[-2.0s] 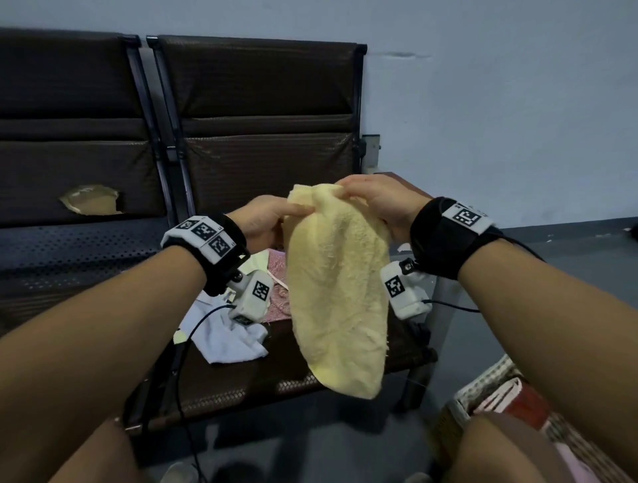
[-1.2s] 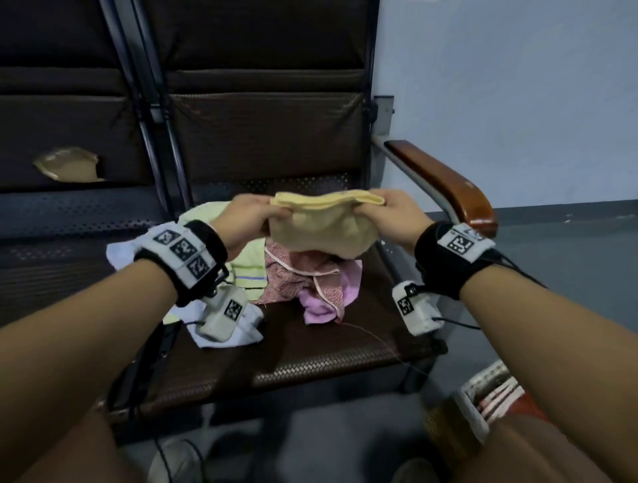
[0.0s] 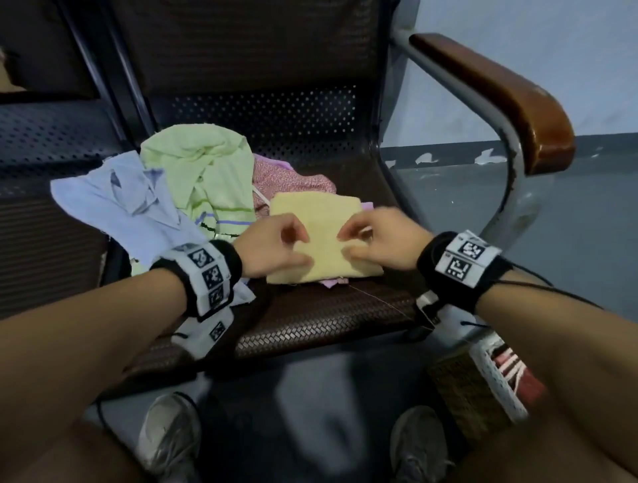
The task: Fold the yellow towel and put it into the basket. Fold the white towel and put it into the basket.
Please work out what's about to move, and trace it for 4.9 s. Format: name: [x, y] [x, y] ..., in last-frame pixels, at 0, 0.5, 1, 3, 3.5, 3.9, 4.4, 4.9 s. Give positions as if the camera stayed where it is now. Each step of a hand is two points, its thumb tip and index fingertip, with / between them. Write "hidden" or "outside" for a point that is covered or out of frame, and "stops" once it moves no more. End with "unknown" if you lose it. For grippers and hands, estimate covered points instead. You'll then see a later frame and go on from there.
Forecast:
yellow towel: [323, 237] [322, 236] [322, 259] [574, 429] outside hidden hidden hidden
white towel: [130, 211] [130, 211] [130, 211] [130, 211] [130, 211] [130, 211] [121, 231] [124, 227]
left hand: [310, 260]/[304, 241] [289, 249]/[285, 247] [288, 230]/[276, 216] [573, 393]/[548, 382] [582, 309]/[587, 315] [319, 233]/[319, 225] [202, 278]/[203, 268] [182, 253]/[194, 216]
right hand: [343, 252]/[340, 237] [362, 241]/[356, 237] [353, 242]/[362, 228] [597, 413]/[584, 426] [589, 320]/[593, 328] [330, 232]/[326, 235] [232, 268]/[240, 243] [215, 219]/[222, 243]

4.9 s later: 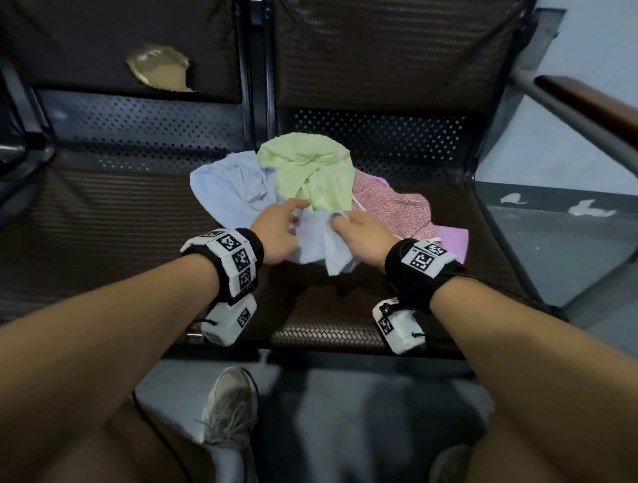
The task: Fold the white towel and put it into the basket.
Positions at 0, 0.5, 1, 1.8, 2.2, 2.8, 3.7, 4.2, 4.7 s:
white towel: [264, 209] [402, 261] [435, 263] [442, 235] [460, 239] [444, 244] [454, 254] [442, 251] [447, 254]
left hand: [293, 241]/[307, 212] [397, 230]/[384, 229] [419, 208]/[404, 214] [427, 176]/[434, 165] [439, 184]/[450, 173] [389, 153]/[405, 146] [356, 183]/[366, 174] [340, 183]/[356, 174] [352, 171]/[361, 157]
right hand: [332, 217]/[334, 238] [461, 227]/[459, 204] [466, 228]/[466, 205] [457, 263]/[429, 260] [469, 210]/[461, 220] [475, 209]/[481, 237] [486, 207]/[489, 229] [464, 224]/[479, 229] [462, 227]/[480, 250]

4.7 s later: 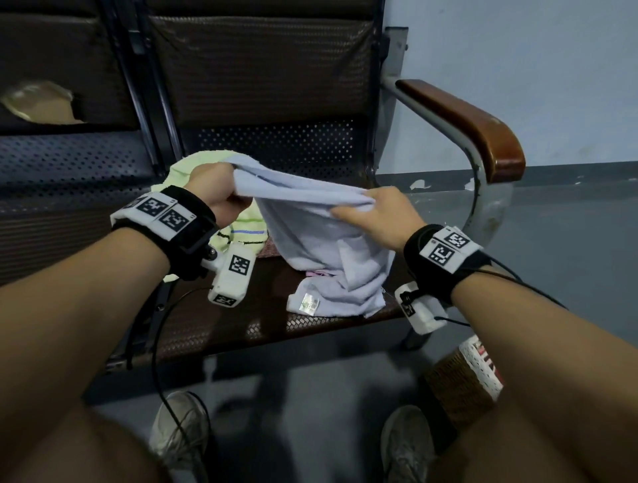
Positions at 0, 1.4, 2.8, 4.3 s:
white towel: [321, 231] [323, 186] [350, 209] [324, 247]
left hand: [240, 176]/[244, 162] [233, 104]/[231, 114] [322, 98]/[331, 97] [284, 209]/[283, 226]
right hand: [339, 209]/[358, 225] [440, 115]/[422, 129] [343, 99]/[353, 120] [359, 217]/[356, 216]

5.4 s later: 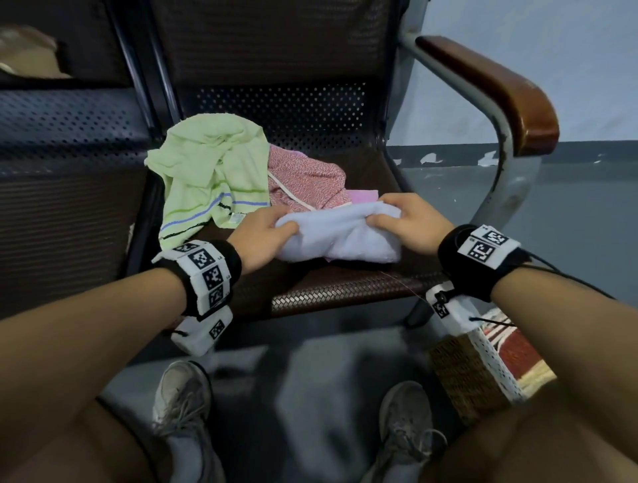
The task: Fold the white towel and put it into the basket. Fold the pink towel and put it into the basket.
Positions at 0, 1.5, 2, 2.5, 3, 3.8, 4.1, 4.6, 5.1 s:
white towel: [339, 234] [563, 182] outside [625, 464] outside hidden hidden hidden hidden
pink patterned towel with white trim: [305, 180] [305, 180] [305, 180] [305, 180] [305, 180] [305, 182] [314, 186] [357, 188] [349, 194]
left hand: [295, 225]/[288, 235] [489, 175]/[487, 179] outside/[612, 411] [612, 430]/[588, 428] [554, 282]/[549, 277] [305, 241]/[303, 232] [305, 213]/[292, 179] [343, 179]/[338, 169] [279, 170]/[282, 168]
right hand: [369, 219]/[374, 225] [515, 165]/[504, 157] outside/[635, 417] [632, 436]/[624, 450] [559, 274]/[552, 278] [324, 213]/[349, 190] [338, 170]/[337, 191] [354, 203]/[376, 167] [384, 181]/[374, 158]

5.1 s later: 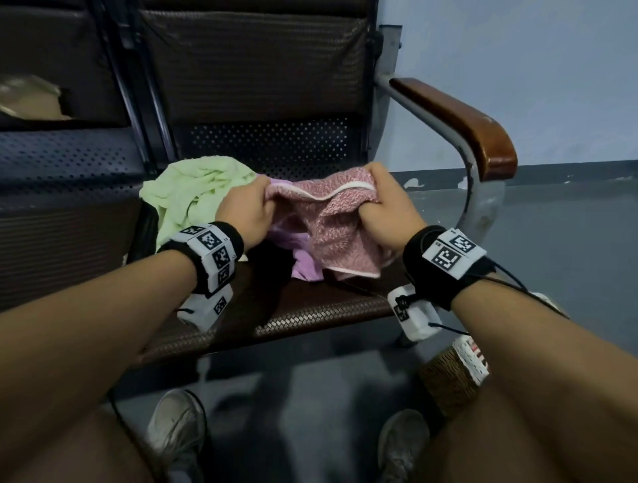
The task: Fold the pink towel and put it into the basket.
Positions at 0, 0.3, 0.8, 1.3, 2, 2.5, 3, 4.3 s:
pink patterned towel with white trim: [334, 219] [321, 243] [326, 240] [317, 224] [312, 225] [302, 225] [308, 230] [294, 193]
left hand: [267, 199]/[271, 197] [318, 201]/[308, 200] [277, 183]/[273, 207] [308, 151]/[320, 160] [277, 150]/[289, 159] [236, 164]/[226, 171] [246, 191]/[253, 186] [219, 50]/[211, 67]
right hand: [364, 207]/[354, 186] [318, 226]/[330, 206] [350, 182]/[376, 197] [327, 214]/[318, 229] [318, 182]/[335, 204] [335, 222]/[356, 238] [369, 216]/[368, 228] [380, 105]/[396, 136]

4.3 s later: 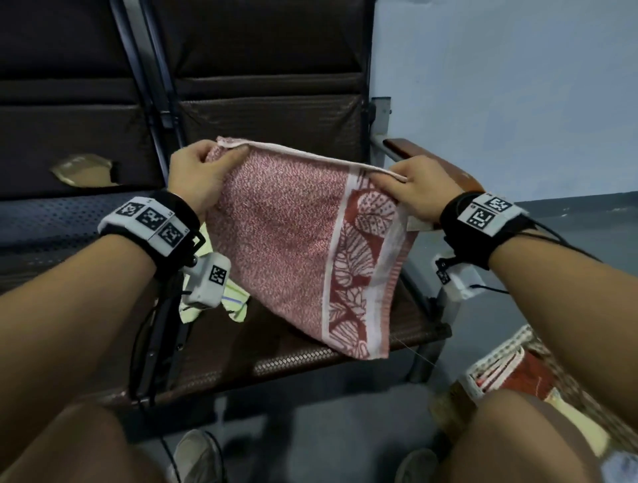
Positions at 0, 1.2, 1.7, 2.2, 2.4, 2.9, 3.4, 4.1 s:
pink patterned towel with white trim: [304, 244] [328, 244] [317, 230] [301, 181] [307, 270] [311, 289] [308, 289] [305, 292]
left hand: [247, 144]/[241, 155] [298, 186]/[287, 148] [290, 151]/[283, 147] [269, 174]/[262, 164] [275, 266]/[272, 261] [277, 273]/[276, 269] [293, 290]/[291, 285] [262, 284]/[268, 295]
right hand: [370, 175]/[385, 198] [351, 204]/[314, 191] [358, 172]/[360, 180] [343, 161]/[342, 165] [346, 256]/[346, 256] [341, 262]/[341, 264] [325, 287]/[323, 281] [328, 293]/[331, 279]

